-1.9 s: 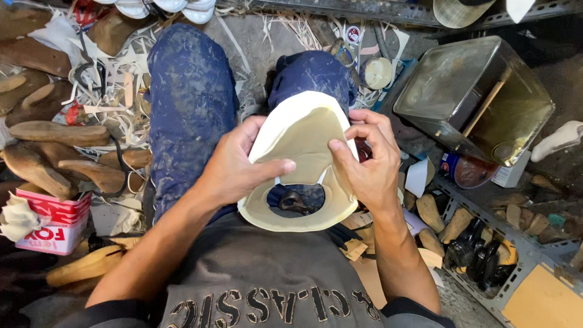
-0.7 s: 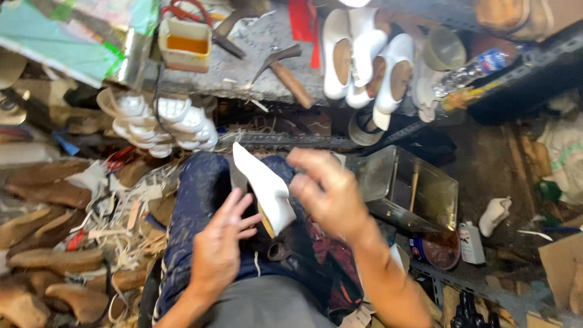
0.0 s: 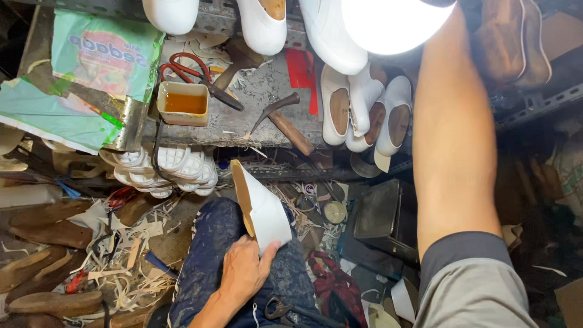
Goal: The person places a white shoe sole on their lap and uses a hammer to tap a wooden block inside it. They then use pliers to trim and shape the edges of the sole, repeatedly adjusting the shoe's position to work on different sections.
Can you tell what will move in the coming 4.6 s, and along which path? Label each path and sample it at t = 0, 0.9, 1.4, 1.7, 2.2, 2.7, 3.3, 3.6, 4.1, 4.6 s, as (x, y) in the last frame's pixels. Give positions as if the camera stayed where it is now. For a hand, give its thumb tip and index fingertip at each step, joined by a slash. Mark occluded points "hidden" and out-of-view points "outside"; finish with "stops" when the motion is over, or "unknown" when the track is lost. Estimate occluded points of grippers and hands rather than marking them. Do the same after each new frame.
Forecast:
white shoe upper: (262, 208) outside (234, 280) (249, 258) (229, 247) (224, 242) (224, 233) stops
wooden shoe last: hidden (239, 247) (272, 245) (269, 243) (265, 240) (259, 235) (257, 232) (259, 232) (259, 231) (266, 234)
left hand: (277, 249)/(265, 249) outside outside/(290, 297) (196, 270)/(206, 256) (176, 265)/(178, 262) (173, 262)/(173, 262) (170, 244)/(172, 247) stops

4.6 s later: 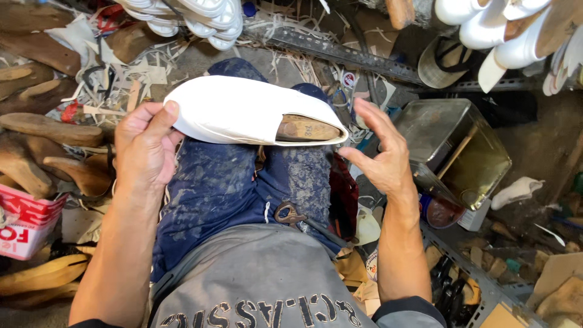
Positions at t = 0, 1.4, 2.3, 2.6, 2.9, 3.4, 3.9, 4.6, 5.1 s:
white shoe upper: (251, 111) (283, 134) (331, 199) (324, 227) (224, 178) (176, 175) (176, 135) (253, 193) (253, 188)
wooden shoe last: (305, 129) (321, 142) (327, 232) (321, 265) (205, 253) (178, 258) (183, 188) (211, 171) (218, 165)
metal lasting pliers: (308, 223) hidden hidden hidden hidden hidden (337, 224) (329, 273) (339, 277)
left hand: (174, 107)/(176, 111) (211, 143)/(213, 143) (326, 228)/(355, 187) (324, 255)/(347, 206) (154, 252)/(185, 156) (76, 252)/(66, 167) (208, 177)/(202, 109) (265, 234)/(300, 208) (262, 240)/(303, 208)
right hand: (338, 157)/(357, 112) (209, 152)/(198, 135) (321, 221)/(318, 187) (332, 259)/(323, 193) (318, 250)/(336, 163) (272, 229)/(292, 168) (343, 230)/(323, 216) (332, 317)/(315, 279) (337, 314)/outside

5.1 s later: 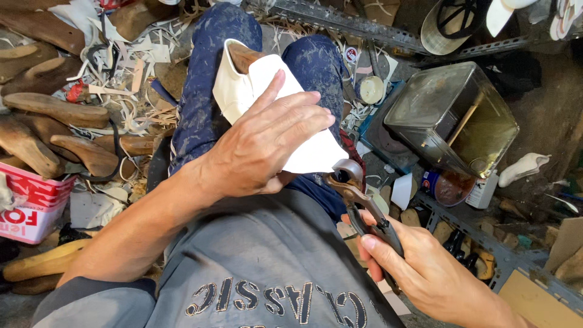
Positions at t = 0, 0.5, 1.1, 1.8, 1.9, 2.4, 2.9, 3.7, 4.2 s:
white shoe upper: (273, 109) (274, 50) outside (206, 139) (205, 138) (227, 28) (278, 92) (278, 118) (289, 80)
wooden shoe last: (244, 58) (264, 89) (170, 28) (275, 122) (276, 120) (234, 52) (289, 128) (249, 69) hidden
metal lasting pliers: (362, 208) (318, 128) (298, 172) (309, 175) (310, 175) (315, 177) (339, 177) (368, 216) (347, 160)
left hand: (283, 171)/(326, 122) (281, 97)/(295, 17) (92, 0)/outside (24, 106)/(50, 39) (35, 101)/(63, 36) (251, 65)/(242, 3) (307, 131)/(312, 84) (292, 173)/(334, 137) (305, 119)/(322, 72)
right hand: (363, 238)/(371, 271) (315, 155)/(310, 149) (317, 177)/(333, 122) (301, 249)/(344, 125) (306, 247)/(340, 122) (333, 190)/(322, 184) (339, 213)/(319, 186) (364, 240)/(360, 255) (345, 198)/(335, 184)

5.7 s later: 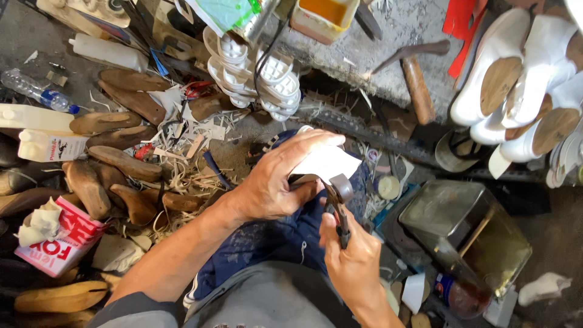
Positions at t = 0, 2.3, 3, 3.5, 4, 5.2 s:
white shoe upper: (323, 162) (337, 218) (321, 202) stops
wooden shoe last: (303, 180) hidden (315, 213) stops
metal lasting pliers: (338, 208) (364, 253) stops
wooden-handled hammer: (415, 80) hidden (383, 217) (401, 219) (348, 260) (348, 260)
left hand: (317, 185)/(335, 144) (352, 252)/(349, 206) (333, 171)/(343, 161) (325, 152)/(348, 161) (334, 172)/(339, 168) (333, 178)/(341, 164)
right hand: (330, 227)/(323, 215) (430, 93)/(433, 93) (362, 202)/(371, 198) (375, 197)/(377, 189) (416, 204)/(403, 218) (410, 57)/(401, 57)

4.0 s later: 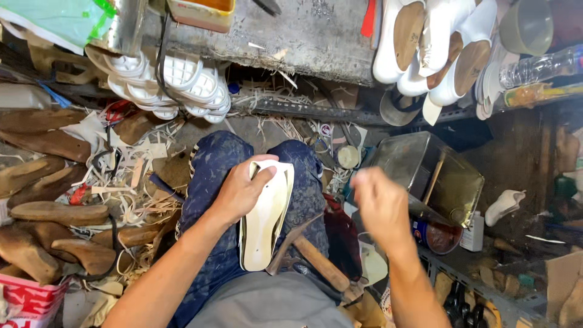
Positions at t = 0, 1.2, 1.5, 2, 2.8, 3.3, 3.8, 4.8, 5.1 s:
white shoe upper: (268, 211) (268, 210) (262, 207) (264, 213) (269, 208) (268, 211) (275, 211) (235, 208) (219, 190)
wooden shoe last: (264, 219) (265, 218) (261, 219) (262, 225) (266, 217) (265, 218) (273, 218) (251, 255) (236, 216)
metal lasting pliers: (288, 268) (288, 268) (288, 268) (288, 268) (288, 268) (288, 268) (288, 268) (305, 267) (331, 265)
wooden-handled hammer: (312, 253) (312, 253) (312, 253) (312, 253) (340, 218) (340, 194) (350, 150) (333, 154) (333, 154)
left hand: (273, 173)/(279, 166) (274, 179)/(280, 162) (276, 197)/(280, 162) (277, 194)/(280, 161) (278, 199)/(283, 164) (279, 196)/(284, 163) (276, 217)/(264, 185) (207, 219)/(268, 177) (188, 193)/(245, 158)
right hand: (357, 183)/(350, 200) (311, 39)/(302, 40) (279, 177)/(281, 178) (280, 173)/(284, 178) (334, 235)/(337, 231) (325, 200)/(320, 188) (337, 155)/(342, 138) (321, 270)/(324, 259) (339, 262)/(316, 253)

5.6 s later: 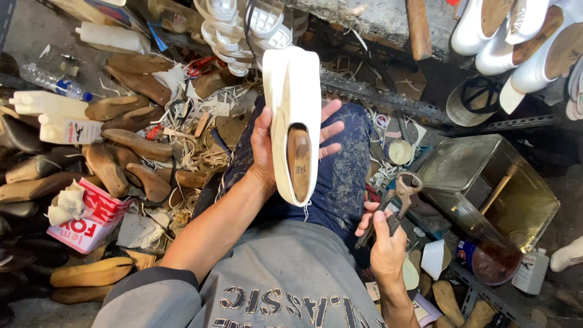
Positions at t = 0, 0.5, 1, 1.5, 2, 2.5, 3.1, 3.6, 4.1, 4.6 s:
white shoe upper: (292, 118) (324, 126) (301, 122) (351, 162) (367, 161) (360, 106) (325, 120) (321, 141) (321, 147) (321, 147)
wooden shoe last: (299, 159) (328, 137) (309, 139) (339, 191) (346, 123) (338, 128) (331, 134) (283, 127) (287, 137) (286, 134)
metal lasting pliers: (392, 208) (388, 197) (372, 215) (382, 231) (398, 236) (377, 175) (362, 189) (358, 188) (360, 196) (358, 194)
left hand: (267, 116)/(320, 96) (330, 178)/(333, 105) (286, 153)/(257, 96) (355, 192)/(359, 136) (371, 191)/(389, 139) (361, 137)/(367, 69) (309, 161)/(313, 104) (334, 155)/(343, 125) (336, 154)/(347, 132) (337, 149)/(347, 128)
right hand: (381, 216)/(366, 211) (370, 213)/(363, 206) (368, 216)/(353, 214) (382, 258)/(369, 239) (396, 265)/(390, 256) (373, 200)/(368, 179) (360, 199)/(352, 197) (358, 210)/(357, 197) (360, 219)/(361, 205) (357, 214)/(358, 200)

